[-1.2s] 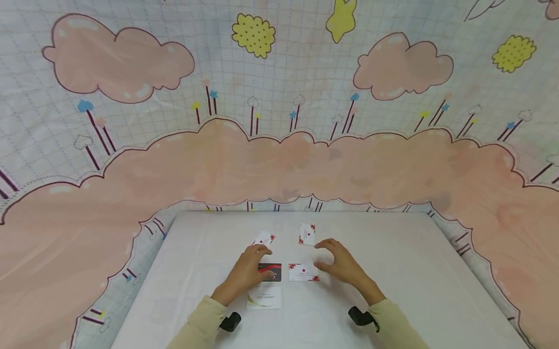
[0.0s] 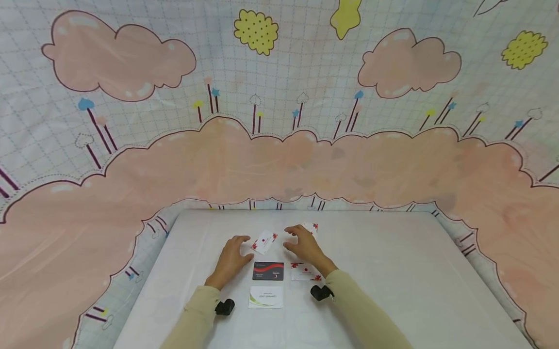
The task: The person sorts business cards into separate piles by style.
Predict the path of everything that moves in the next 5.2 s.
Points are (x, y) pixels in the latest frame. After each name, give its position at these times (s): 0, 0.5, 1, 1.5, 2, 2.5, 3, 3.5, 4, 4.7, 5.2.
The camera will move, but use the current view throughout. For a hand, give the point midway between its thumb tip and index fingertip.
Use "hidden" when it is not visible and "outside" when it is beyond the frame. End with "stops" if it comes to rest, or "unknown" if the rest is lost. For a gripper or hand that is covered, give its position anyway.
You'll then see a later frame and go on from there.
white business card with red floral corners: (264, 242) (264, 242) (264, 241) (263, 241) (265, 240) (266, 236) (269, 234) (272, 238) (282, 245) (299, 254) (305, 259)
left hand: (246, 247) (249, 246) (249, 245) (250, 246) (251, 246) (254, 243) (257, 241) (259, 245) (266, 249) (282, 256) (288, 261)
right hand: (279, 237) (271, 236) (268, 237) (267, 238) (267, 238) (269, 236) (273, 234) (278, 234) (285, 243) (302, 254) (309, 260)

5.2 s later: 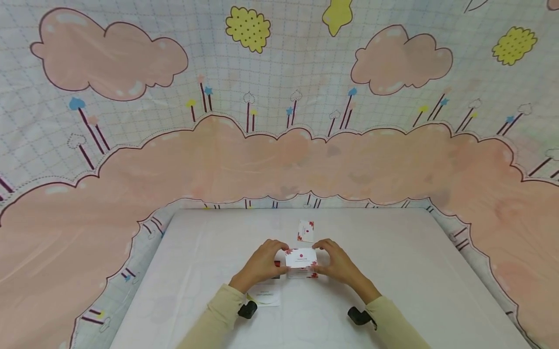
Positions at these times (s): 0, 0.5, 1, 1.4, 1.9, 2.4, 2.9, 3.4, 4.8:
white business card with red floral corners: (301, 257) (302, 263) (303, 266) stops
left hand: (284, 259) (285, 265) (286, 267) (285, 269) (285, 269) (286, 262) (287, 245) (290, 236) (294, 237)
right hand: (305, 258) (307, 264) (307, 267) (307, 268) (307, 269) (311, 263) (312, 243) (314, 219) (307, 223)

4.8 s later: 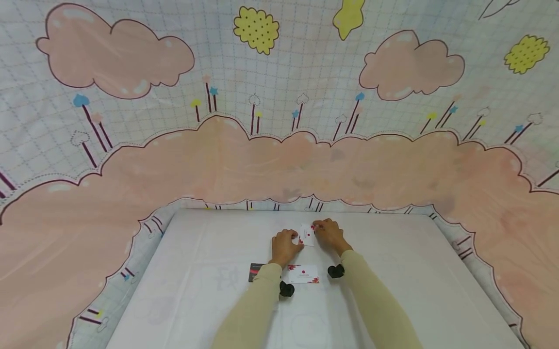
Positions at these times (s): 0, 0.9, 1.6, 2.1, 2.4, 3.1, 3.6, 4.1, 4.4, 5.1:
white business card with red floral corners: (307, 236) (307, 235) (305, 232) (304, 231) (304, 230) (306, 235) (307, 244) (309, 250) (308, 258) (305, 266)
left hand: (295, 241) (295, 240) (297, 238) (296, 236) (295, 235) (295, 240) (294, 246) (293, 251) (291, 259) (288, 267)
right hand: (308, 227) (309, 232) (309, 231) (309, 229) (309, 229) (311, 232) (310, 241) (313, 251) (312, 258) (310, 267)

